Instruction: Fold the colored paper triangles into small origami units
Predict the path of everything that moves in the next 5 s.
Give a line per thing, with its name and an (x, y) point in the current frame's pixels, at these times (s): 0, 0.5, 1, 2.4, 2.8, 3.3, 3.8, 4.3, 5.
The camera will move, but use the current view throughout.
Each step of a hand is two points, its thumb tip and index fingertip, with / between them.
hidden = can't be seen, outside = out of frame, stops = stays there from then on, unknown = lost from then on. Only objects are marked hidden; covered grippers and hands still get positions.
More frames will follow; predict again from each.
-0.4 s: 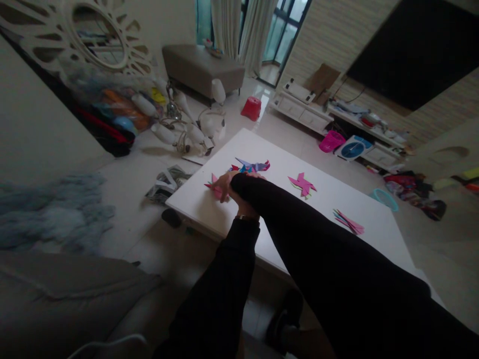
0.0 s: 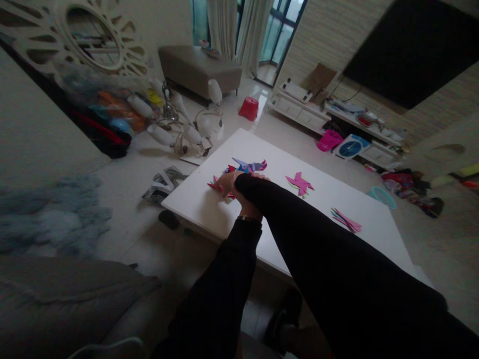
pink folded paper plane: hidden hidden (332, 209) (361, 223) (362, 228) (372, 238) (373, 234) (365, 237) (362, 240)

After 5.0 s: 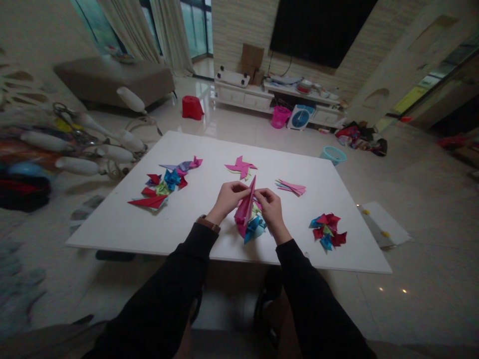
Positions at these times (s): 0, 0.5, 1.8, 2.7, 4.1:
pink folded paper plane: (246, 207) (252, 206) (255, 203) (252, 203) (235, 194)
left hand: (253, 192)/(250, 191) (256, 197)/(254, 191) (259, 197)/(256, 190) (250, 191)/(246, 188) (233, 191)/(229, 187)
right hand: (254, 192)/(254, 196) (255, 194)/(262, 192) (261, 192)/(263, 192) (263, 192)/(264, 193) (236, 203)/(241, 202)

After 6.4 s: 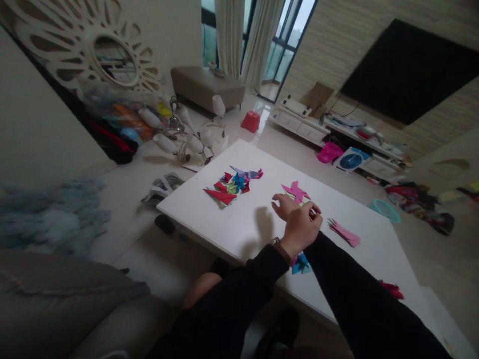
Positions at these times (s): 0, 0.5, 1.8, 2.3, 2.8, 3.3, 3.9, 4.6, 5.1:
red folded paper plane: (220, 196) (220, 196) (225, 193) (276, 207) (320, 237) (349, 234) (350, 235) (346, 228) (344, 231)
left hand: (317, 218)/(321, 216) (304, 203)/(309, 201) (315, 214)/(318, 212) (310, 212)/(317, 210) (311, 238)/(315, 238) (354, 246)/(342, 240) (359, 242)/(343, 234) (343, 231)/(331, 223) (346, 237)/(334, 226)
right hand: (265, 202)/(266, 201) (234, 197)/(234, 198) (234, 198)/(236, 200) (293, 210)/(294, 216) (328, 232)/(327, 236) (358, 235)/(349, 235) (357, 237)/(353, 239) (353, 239)/(352, 242) (346, 235)/(350, 237)

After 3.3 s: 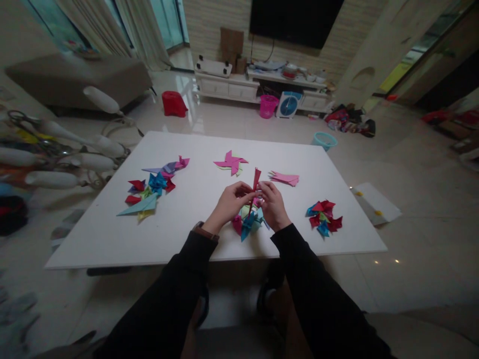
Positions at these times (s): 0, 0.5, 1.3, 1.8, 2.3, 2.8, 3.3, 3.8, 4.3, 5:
red folded paper plane: (255, 184) (260, 184) (256, 180) (256, 183) (264, 180) (267, 172) (259, 175) (262, 173) (269, 177) (294, 192)
left hand: (259, 195)/(253, 193) (262, 188)/(255, 187) (250, 185)/(242, 181) (255, 189)/(246, 183) (260, 193)/(251, 188) (262, 193)/(257, 190) (259, 188)/(255, 186) (260, 189)/(250, 189) (260, 197)/(255, 190) (268, 202)/(271, 199)
right hand: (260, 182)/(260, 184) (263, 183)/(266, 186) (263, 187)/(267, 189) (255, 186)/(264, 185) (261, 186)/(264, 189) (260, 185)/(263, 187) (263, 183)/(263, 187) (260, 185)/(265, 190) (261, 187)/(269, 186) (277, 190)/(277, 191)

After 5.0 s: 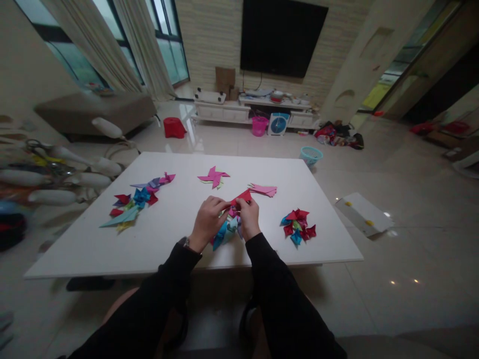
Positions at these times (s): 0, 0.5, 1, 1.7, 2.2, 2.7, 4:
red folded paper plane: (242, 198) (260, 185) (267, 188) stops
light blue folded paper plane: (123, 217) (123, 217) (123, 217) (123, 217) (125, 218) (119, 215) (220, 185)
left hand: (229, 210)/(232, 207) (248, 186)/(251, 186) (263, 190)/(264, 189) (127, 218)/(119, 212) (120, 225)/(117, 223) (133, 219)/(128, 214) (223, 206)/(220, 196)
right hand: (237, 198)/(239, 199) (279, 189)/(281, 190) (280, 187)/(281, 189) (253, 194)/(255, 193) (240, 195)/(243, 194) (232, 200)/(236, 197) (219, 193)/(224, 196)

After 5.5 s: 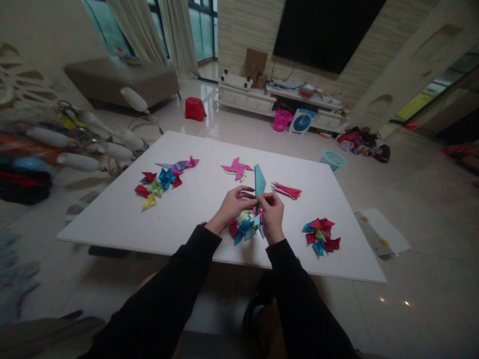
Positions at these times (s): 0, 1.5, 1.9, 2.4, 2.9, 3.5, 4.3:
light blue folded paper plane: (260, 183) (260, 183) (257, 182) (261, 183) (260, 182) (267, 195) (263, 191)
left hand: (262, 203)/(254, 193) (258, 197)/(249, 192) (258, 198)/(248, 194) (255, 194)/(250, 194) (258, 200)/(253, 197) (244, 202)/(243, 202) (246, 209)/(242, 207)
right hand: (258, 196)/(262, 199) (255, 195)/(261, 198) (257, 195)/(262, 198) (260, 195)/(268, 194) (260, 194)/(265, 192) (258, 194)/(263, 196) (257, 203)/(250, 201)

